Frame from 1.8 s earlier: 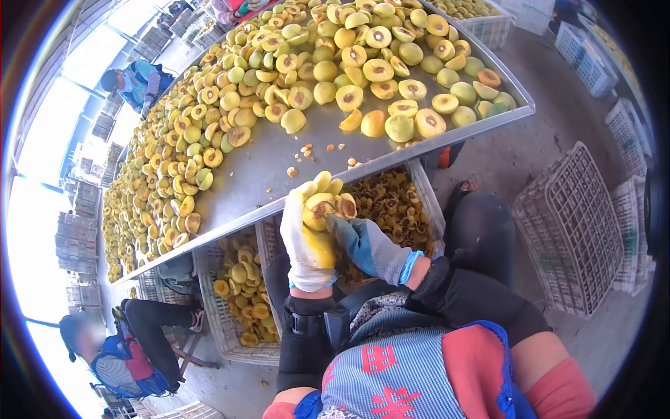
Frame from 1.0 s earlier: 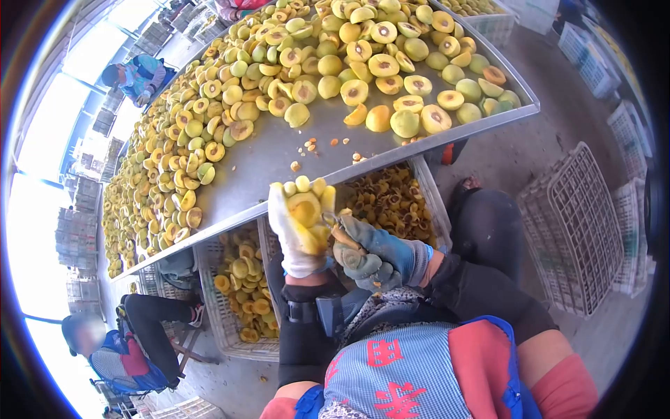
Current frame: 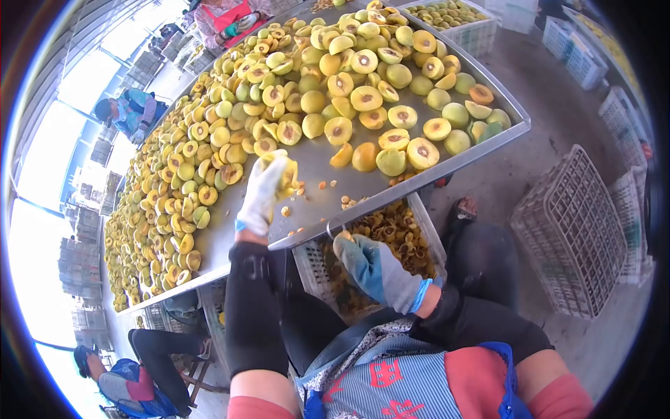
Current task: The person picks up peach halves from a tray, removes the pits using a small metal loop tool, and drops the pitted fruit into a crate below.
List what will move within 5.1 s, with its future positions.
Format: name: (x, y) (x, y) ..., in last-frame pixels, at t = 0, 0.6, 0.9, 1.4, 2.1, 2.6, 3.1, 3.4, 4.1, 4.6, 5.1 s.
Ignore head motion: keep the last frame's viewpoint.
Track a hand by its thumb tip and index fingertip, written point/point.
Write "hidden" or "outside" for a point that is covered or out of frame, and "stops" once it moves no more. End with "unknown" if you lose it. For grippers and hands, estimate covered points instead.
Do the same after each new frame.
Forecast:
small metal loop pitting tool: (336, 229) (327, 250) (326, 252) (330, 249) (322, 263) (328, 267) (334, 271) (329, 262) (373, 212) (383, 200) (385, 197)
yellow-green peach half: (283, 174) (327, 243) (322, 246) (320, 248) (320, 262) (323, 267) (224, 301) hidden hidden hidden hidden
orange-yellow peach half: (365, 157) (365, 157) (365, 157) (365, 157) (365, 157) (365, 157) (365, 157) (365, 157) (366, 167) (362, 170) (381, 180)
small peach wedge: (341, 156) (341, 156) (341, 156) (341, 156) (341, 156) (341, 156) (341, 156) (341, 156) (329, 154) (321, 153) (303, 146)
left hand: (287, 162)/(286, 159) (296, 229)/(319, 215) (288, 237)/(313, 216) (294, 233)/(307, 223) (296, 237)/(320, 226) (297, 237)/(325, 251) (198, 288)/(201, 280) (222, 265)/(215, 254) (368, 178)/(362, 152) (359, 177)/(360, 156) (338, 170)/(327, 152)
right hand: (340, 247)/(332, 252) (331, 263)/(336, 259) (328, 266)/(321, 267) (333, 261)/(328, 268) (325, 270)/(319, 286) (326, 279)/(336, 313) (334, 282)/(341, 291) (337, 265)/(344, 300) (374, 226)/(358, 242) (380, 219)/(364, 227) (384, 215)/(365, 225)

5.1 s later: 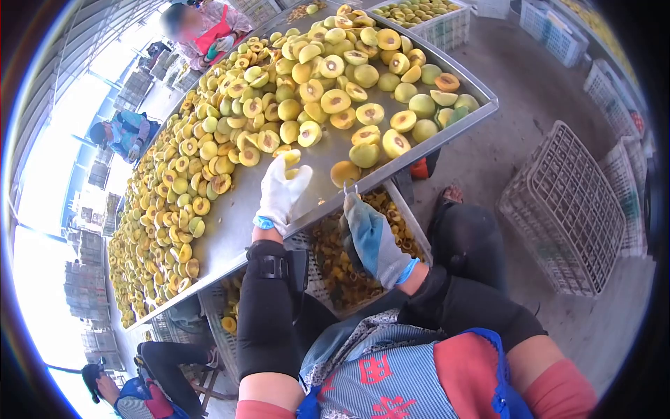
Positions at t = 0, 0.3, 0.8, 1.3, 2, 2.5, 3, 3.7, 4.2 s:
small metal loop pitting tool: (350, 189) (355, 184) (355, 184) (313, 213) (308, 242) (293, 267) (309, 235) (333, 193) (310, 232)
orange-yellow peach half: (344, 174) (340, 166) (333, 162) (303, 208) (296, 248) (278, 259) hidden hidden hidden
yellow peach half: (309, 133) (309, 133) (309, 133) (309, 133) (309, 133) (309, 133) (309, 133) (302, 180) (300, 234)
left hand: (311, 169)/(301, 154) (345, 177)/(337, 149) (339, 172)/(329, 147) (276, 189)/(308, 178) (282, 230)/(292, 208) (257, 230)/(269, 232) (224, 216)/(216, 209) (309, 159)/(308, 160) (266, 222)/(292, 203)
right hand: (349, 205)/(335, 217) (352, 203)/(340, 218) (353, 200)/(340, 216) (318, 224)/(315, 223) (308, 250)/(301, 263) (307, 253)/(322, 293) (316, 237)/(322, 276) (333, 214)/(326, 220) (315, 240)/(314, 246)

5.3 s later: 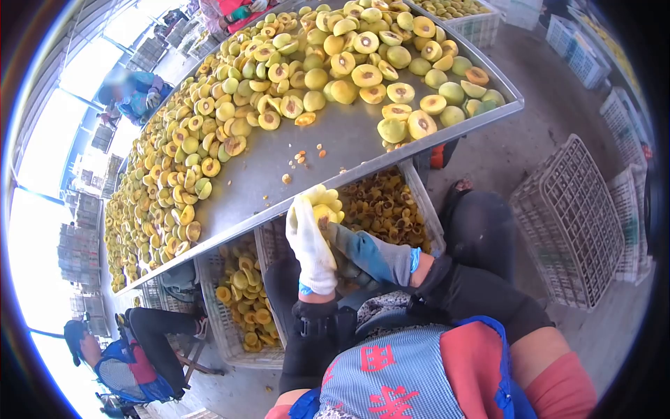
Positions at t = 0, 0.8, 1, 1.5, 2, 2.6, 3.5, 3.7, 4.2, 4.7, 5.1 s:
small metal loop pitting tool: (326, 224) (326, 235) (329, 220) (327, 212) (325, 203) (330, 210) (322, 241) (323, 237) (329, 220) (335, 203) (340, 189)
yellow peach half: (325, 217) (224, 261) hidden hidden hidden hidden hidden hidden hidden hidden hidden
yellow-green peach half: (392, 130) (392, 130) (392, 130) (379, 113) (328, 188) (326, 205) (257, 230) hidden hidden hidden hidden
pale yellow peach half: (396, 111) (396, 111) (396, 111) (396, 111) (396, 111) (396, 111) (396, 111) (396, 111) (403, 111) (345, 178) (336, 187)
left hand: (294, 198)/(321, 190) (206, 247)/(203, 241) (210, 233)/(200, 225) (398, 121)/(382, 108) (302, 163)/(334, 158) (289, 186)/(323, 175) (239, 212)/(248, 211) (200, 240)/(190, 236) (404, 123)/(412, 100) (331, 152)/(354, 153) (323, 177)/(347, 170)
right hand: (328, 223)/(333, 265) (331, 232)/(341, 275) (332, 224)/(337, 257) (353, 239)/(354, 237) (335, 213)/(333, 216) (333, 219)/(321, 224) (331, 234)/(341, 276) (330, 225)/(334, 268) (413, 165)/(387, 190) (368, 176)/(353, 182) (340, 202)/(333, 203)

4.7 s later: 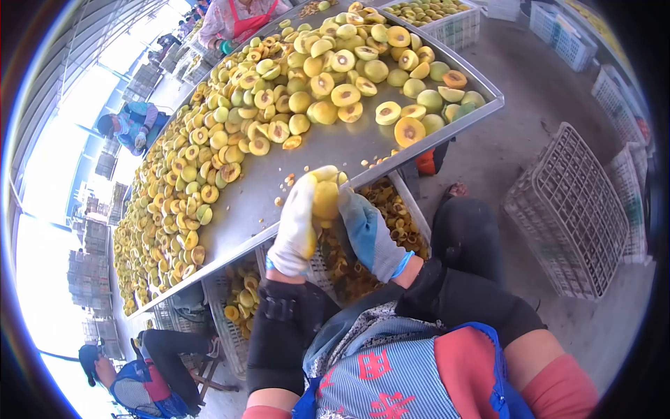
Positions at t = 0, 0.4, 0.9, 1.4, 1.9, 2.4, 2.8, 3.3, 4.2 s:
small metal loop pitting tool: (316, 224) (319, 211) (317, 220) (315, 234) (311, 244) (306, 255) (315, 221) (383, 164) (304, 223)
pale yellow peach half: (326, 199) (319, 208) (310, 220) (310, 225) (311, 233) (257, 254) hidden hidden hidden
large yellow peach half: (409, 132) (409, 132) (409, 132) (409, 132) (409, 132) (409, 132) (409, 132) (407, 133) (299, 222)
left hand: (307, 177)/(331, 175) (303, 201)/(326, 191) (284, 206)/(308, 190) (284, 216)/(305, 199) (287, 213)/(312, 215) (228, 238)/(244, 236) (261, 211)/(247, 198) (410, 135)/(404, 120) (274, 206)/(293, 191)
right hand: (343, 197)/(333, 203) (320, 223)/(316, 224) (320, 231)/(316, 233) (319, 243)/(310, 249) (312, 240)/(335, 278) (320, 253)/(335, 290) (324, 223)/(326, 264) (379, 182)/(365, 195) (308, 239)/(309, 231)

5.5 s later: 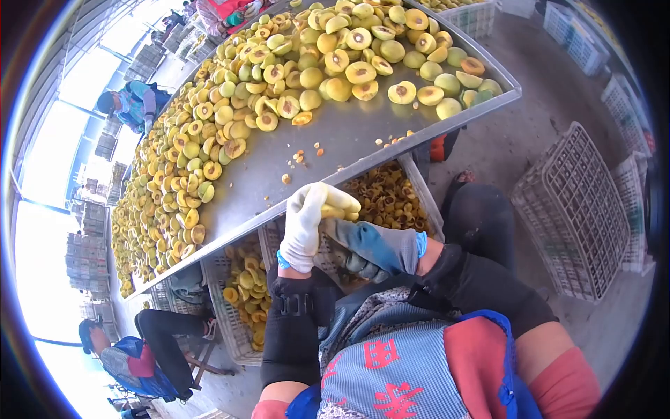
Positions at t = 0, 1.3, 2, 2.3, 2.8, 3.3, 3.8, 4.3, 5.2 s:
small metal loop pitting tool: hidden (347, 164) (330, 191) (333, 200) (331, 194) (329, 215) hidden hidden (319, 241)
yellow peach half: (310, 100) (310, 100) (322, 182) (327, 190) (322, 192) (331, 205) (327, 201) (329, 200) (268, 212)
left hand: (321, 184)/(347, 204) (324, 102)/(315, 85) (293, 168)/(324, 156) (301, 175)/(329, 165) (288, 178)/(322, 163) (304, 178)/(340, 183) (309, 185)/(329, 178) (310, 182)/(330, 177) (242, 193)/(253, 185)
right hand: (328, 218)/(343, 263) (354, 169)/(345, 210) (334, 203)/(330, 202) (338, 209)/(337, 212) (336, 204)/(327, 213) (334, 222)/(343, 220) (335, 219)/(338, 249) (330, 211)/(329, 243) (326, 244)/(328, 268)

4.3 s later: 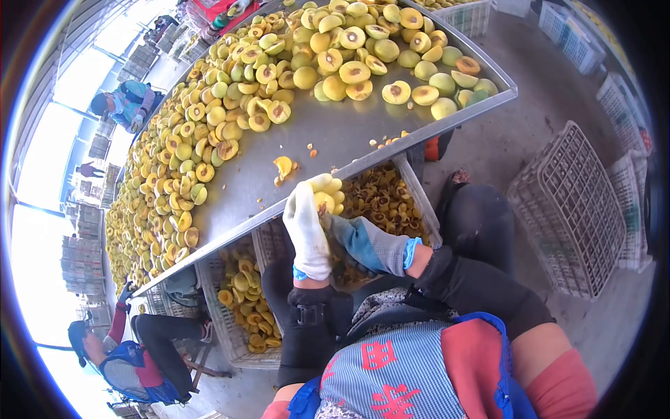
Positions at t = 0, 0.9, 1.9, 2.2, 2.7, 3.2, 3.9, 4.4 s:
small metal loop pitting tool: hidden (314, 245) (333, 185) (341, 179) (431, 108) (433, 70) (396, 103) (384, 88)
yellow peach half: (322, 203) (261, 216) hidden hidden hidden hidden hidden hidden
left hand: (304, 185)/(324, 180) (235, 197)/(246, 188) (250, 162)/(247, 149) (187, 290)/(188, 277) (323, 43)/(305, 29) (396, 4)/(385, 8) (271, 106)/(277, 91) (269, 64)/(256, 64)
right hand: (324, 215)/(323, 246) (320, 248)/(323, 271) (339, 191)/(338, 225) (347, 191)/(344, 222) (430, 121)/(424, 170) (419, 72)/(419, 95) (374, 124)/(377, 150) (363, 98)/(366, 133)

